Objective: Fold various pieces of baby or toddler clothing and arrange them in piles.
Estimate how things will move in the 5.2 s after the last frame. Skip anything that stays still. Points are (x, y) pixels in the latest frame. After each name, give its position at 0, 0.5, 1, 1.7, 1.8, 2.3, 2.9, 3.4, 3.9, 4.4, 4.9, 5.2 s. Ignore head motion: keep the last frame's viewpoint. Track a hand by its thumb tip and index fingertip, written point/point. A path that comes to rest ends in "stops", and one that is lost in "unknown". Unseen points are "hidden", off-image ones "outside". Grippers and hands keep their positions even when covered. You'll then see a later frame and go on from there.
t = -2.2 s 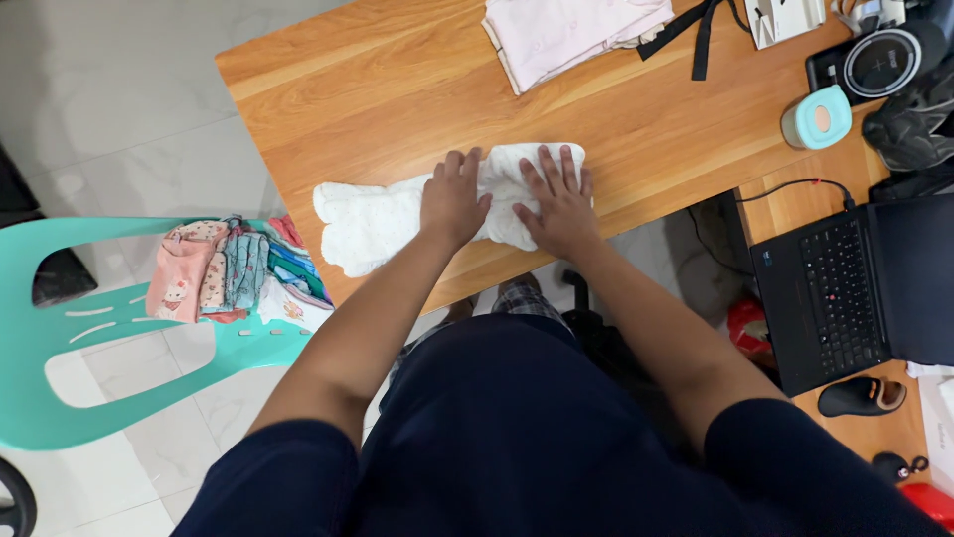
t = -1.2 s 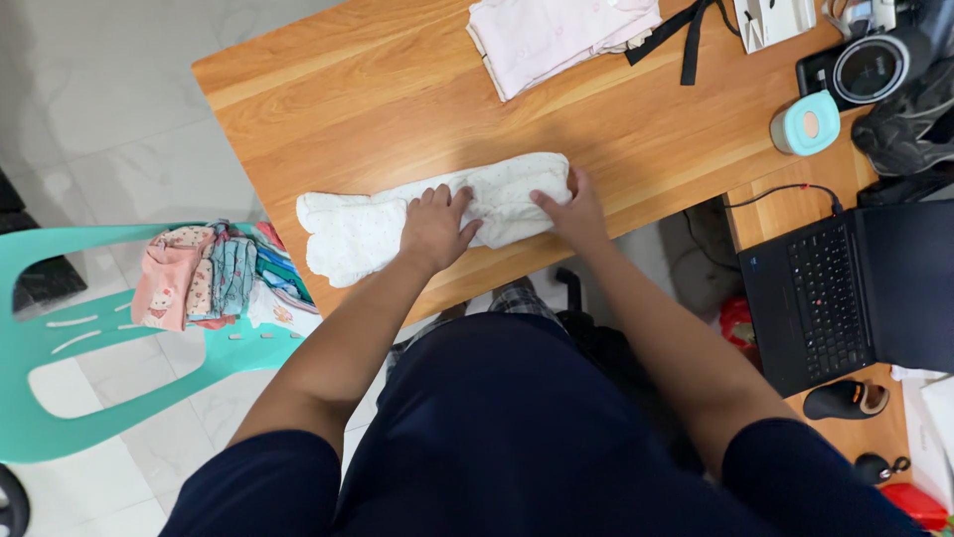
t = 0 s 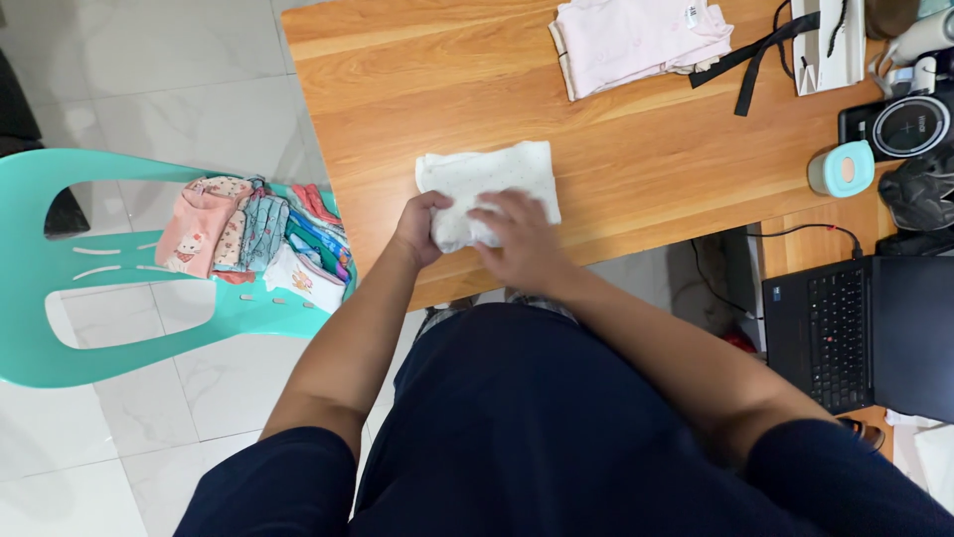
white dotted baby garment: (484, 191) (479, 201) (482, 196) (489, 201) (493, 195) (517, 77) (500, 85) (493, 103) (465, 89) stops
left hand: (447, 197)/(465, 192) (439, 208)/(424, 188) (474, 256)/(477, 237) (472, 203)/(421, 203) (478, 197)/(477, 199) (473, 145)/(442, 125) (484, 155)/(473, 153) (465, 231)/(441, 215) (428, 352)/(414, 318) (300, 458)/(283, 447) (285, 423)/(278, 405) (247, 392)/(245, 377)
right hand: (473, 253)/(462, 218) (488, 259)/(495, 197) (510, 240)/(513, 213) (495, 280)/(476, 201) (500, 278)/(482, 197) (545, 87)/(530, 64) (518, 164)/(491, 110) (512, 166)/(480, 117) (499, 247)/(475, 204) (387, 351)/(358, 323) (367, 355)/(354, 323) (309, 351)/(294, 316)

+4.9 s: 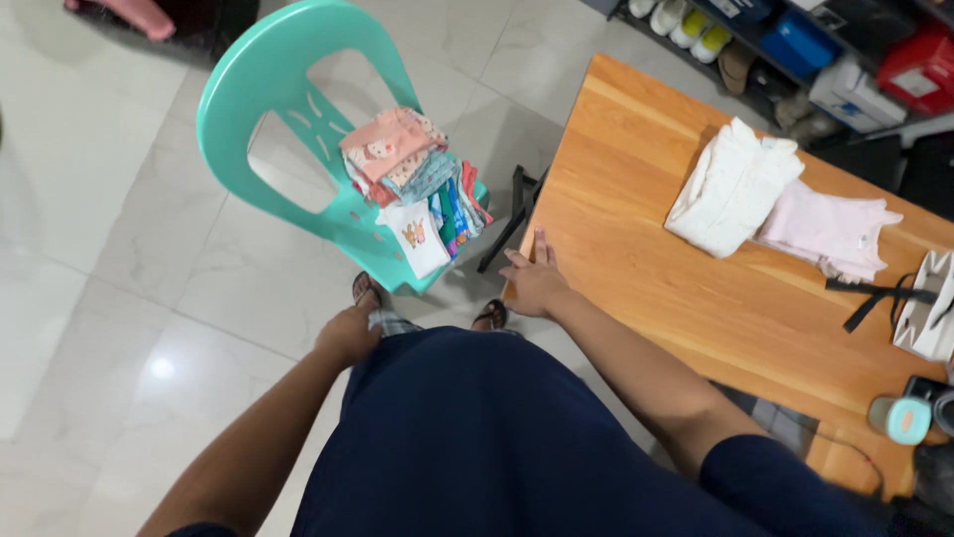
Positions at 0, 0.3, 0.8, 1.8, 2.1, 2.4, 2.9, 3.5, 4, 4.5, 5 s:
stack of blue and green clothes: (455, 209) (455, 209) (437, 189) (420, 247) (409, 233) (441, 250) (469, 287) (568, 193) (681, 119) (654, 127) (654, 127)
white onesie with pink sleeves: (414, 236) (414, 236) (414, 236) (407, 260) (409, 245) (461, 257) (499, 300) (594, 202) (622, 119) (610, 123) (622, 156)
pile of pink patterned clothes: (396, 155) (396, 155) (396, 155) (396, 155) (396, 155) (394, 152) (427, 171) (435, 192) (410, 175) stops
left hand: (378, 324)/(373, 305) (363, 276)/(362, 262) (325, 279)/(338, 268) (343, 267)/(344, 237) (363, 212)/(372, 217) (397, 210)/(415, 193) (427, 240)/(447, 211) (488, 241)/(494, 220) (614, 180)/(627, 123) (632, 157)/(604, 144) (608, 179)/(624, 156)
right hand: (510, 305)/(504, 273) (460, 272)/(464, 235) (411, 201)/(458, 167) (415, 262)/(441, 259) (417, 247)/(439, 239) (472, 265)/(496, 240) (513, 308)/(528, 290) (615, 221)/(632, 195) (653, 172)/(682, 144) (650, 210)/(643, 176) (647, 184)/(642, 135)

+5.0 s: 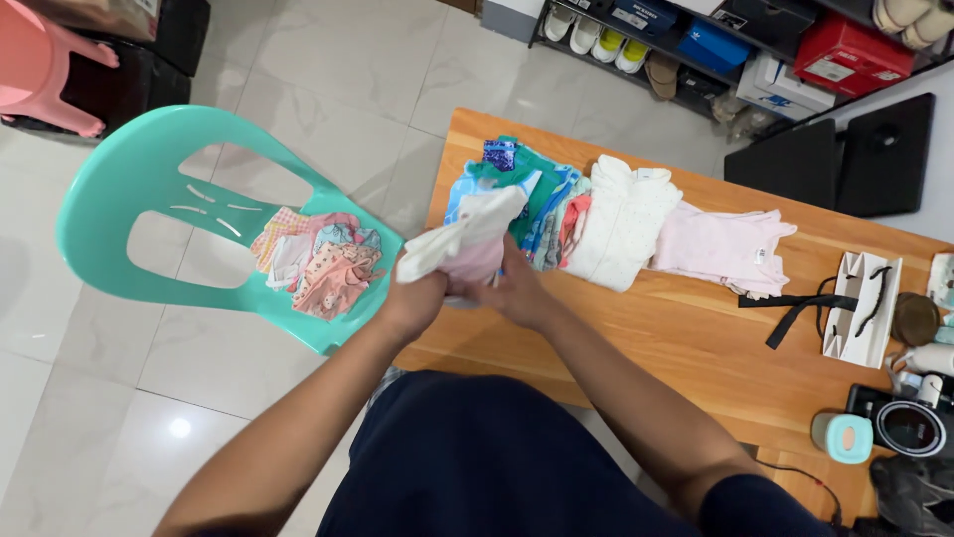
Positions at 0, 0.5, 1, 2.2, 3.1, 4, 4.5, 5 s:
white onesie with pink sleeves: (465, 243) (349, 280) (461, 320) (555, 348) (544, 321) (556, 320) (560, 313) (556, 304)
left hand: (443, 272)/(459, 246) (316, 279)/(338, 251) (387, 301)/(396, 284) (511, 336)/(525, 309) (502, 187)/(493, 179) (502, 341)/(508, 335) (505, 345)/(506, 341) (518, 337)/(515, 337)
right hand: (469, 280)/(476, 224) (438, 365)/(446, 354) (591, 374)/(588, 376) (594, 382)/(605, 365) (643, 333)/(648, 323) (607, 392)/(609, 364) (596, 394)/(606, 356) (595, 396)/(606, 358)

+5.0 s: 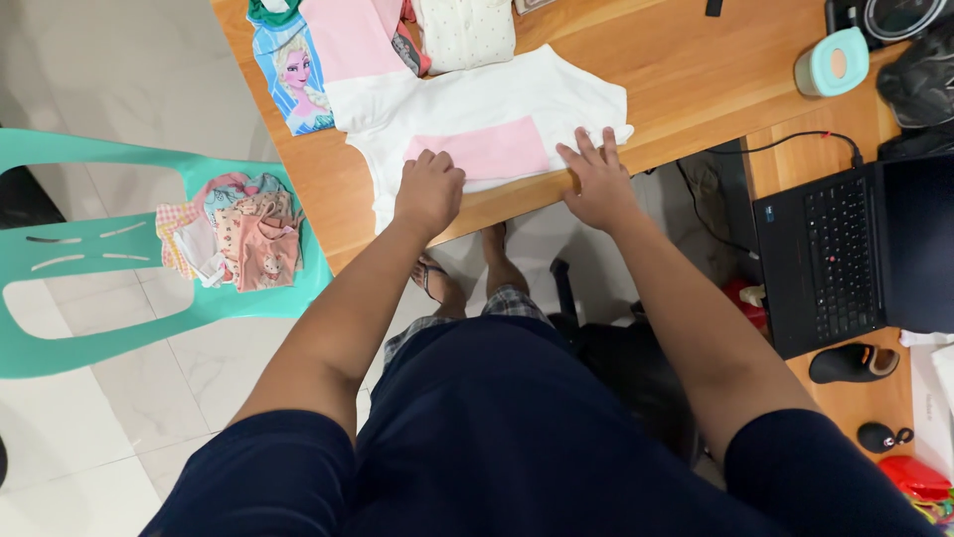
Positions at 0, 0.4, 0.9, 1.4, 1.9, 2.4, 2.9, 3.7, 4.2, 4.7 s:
white onesie with pink sleeves: (477, 127) (480, 143) (481, 148) (489, 143) (509, 150) (526, 107) (521, 55) (519, 95) (525, 120) (521, 84)
left hand: (458, 185)/(457, 186) (449, 297)/(454, 286) (416, 254)/(411, 209) (422, 244)/(412, 212) (389, 32)/(323, 9) outside (419, 8)/outside (454, 256)/(468, 226) (462, 259)/(459, 238) (423, 129)/(424, 136)
right hand: (571, 194)/(560, 149) (567, 198)/(558, 151) (573, 182)/(567, 169) (607, 196)/(605, 176) (595, 98)/(599, 49) (618, 50)/(621, 47) (625, 26)/outside (617, 190)/(619, 156) (627, 181)/(628, 173) (621, 90)/(624, 79)

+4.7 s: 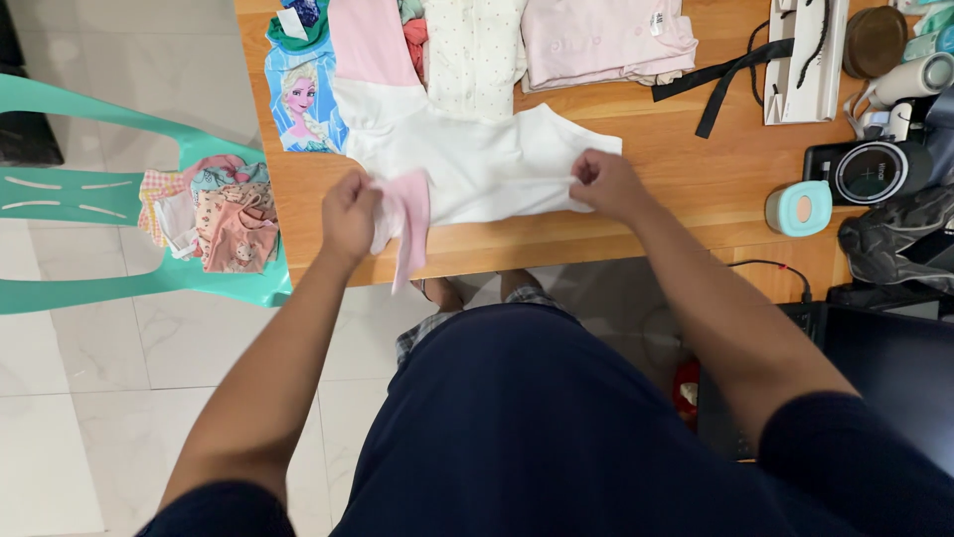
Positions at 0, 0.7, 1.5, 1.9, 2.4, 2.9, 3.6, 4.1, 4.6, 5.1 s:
white onesie with pink sleeves: (477, 167) (479, 164) (477, 181) (484, 181) (446, 201) (447, 195) (477, 187) stops
left hand: (374, 192)/(375, 198) (379, 237)/(369, 233) (366, 261)/(359, 253) (382, 289)/(383, 258) (379, 280)/(386, 262) (417, 239)/(419, 224) (393, 226)/(400, 228) (394, 238)/(392, 240) (395, 234)/(397, 248) (391, 236)/(395, 237)
right hand: (573, 189)/(577, 179) (607, 206)/(629, 190) (478, 253)/(478, 247) (429, 287)/(420, 267) (403, 121)/(386, 106) (381, 112)/(368, 109) (524, 211)/(507, 209) (519, 209)/(516, 204) (518, 222)/(519, 207) (521, 208)/(524, 184)

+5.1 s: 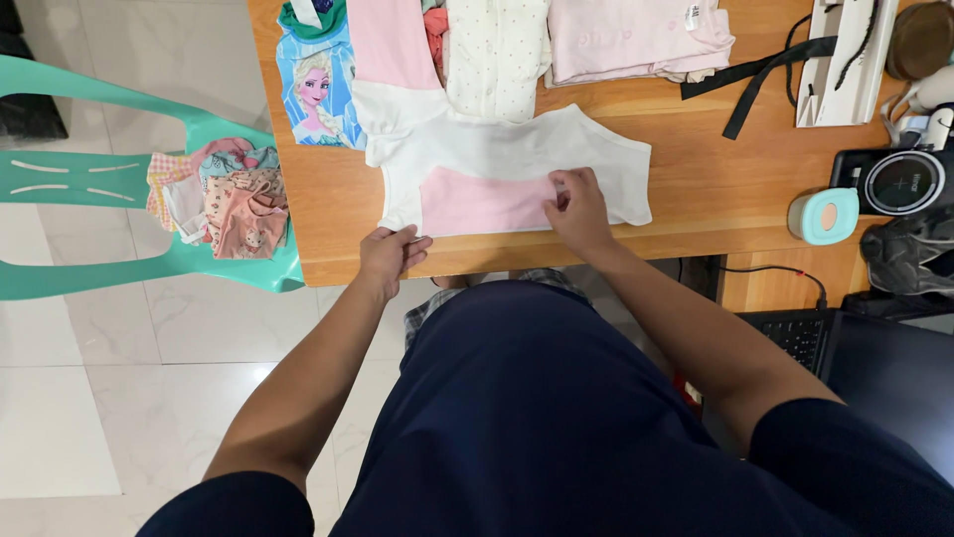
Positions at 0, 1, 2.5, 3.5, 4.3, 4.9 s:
white onesie with pink sleeves: (504, 175) (491, 175) (484, 199) (485, 199) (503, 204) (504, 199)
left hand: (411, 228)/(414, 228) (365, 54)/(323, 15) (399, 230)/(379, 242) (395, 244)/(388, 228) (399, 217)/(404, 177) (439, 250)/(450, 218)
right hand: (546, 203)/(551, 178) (564, 131)/(560, 95) (592, 152)/(595, 151) (463, 198)/(462, 182) (522, 187)/(520, 188) (599, 182)/(663, 163)

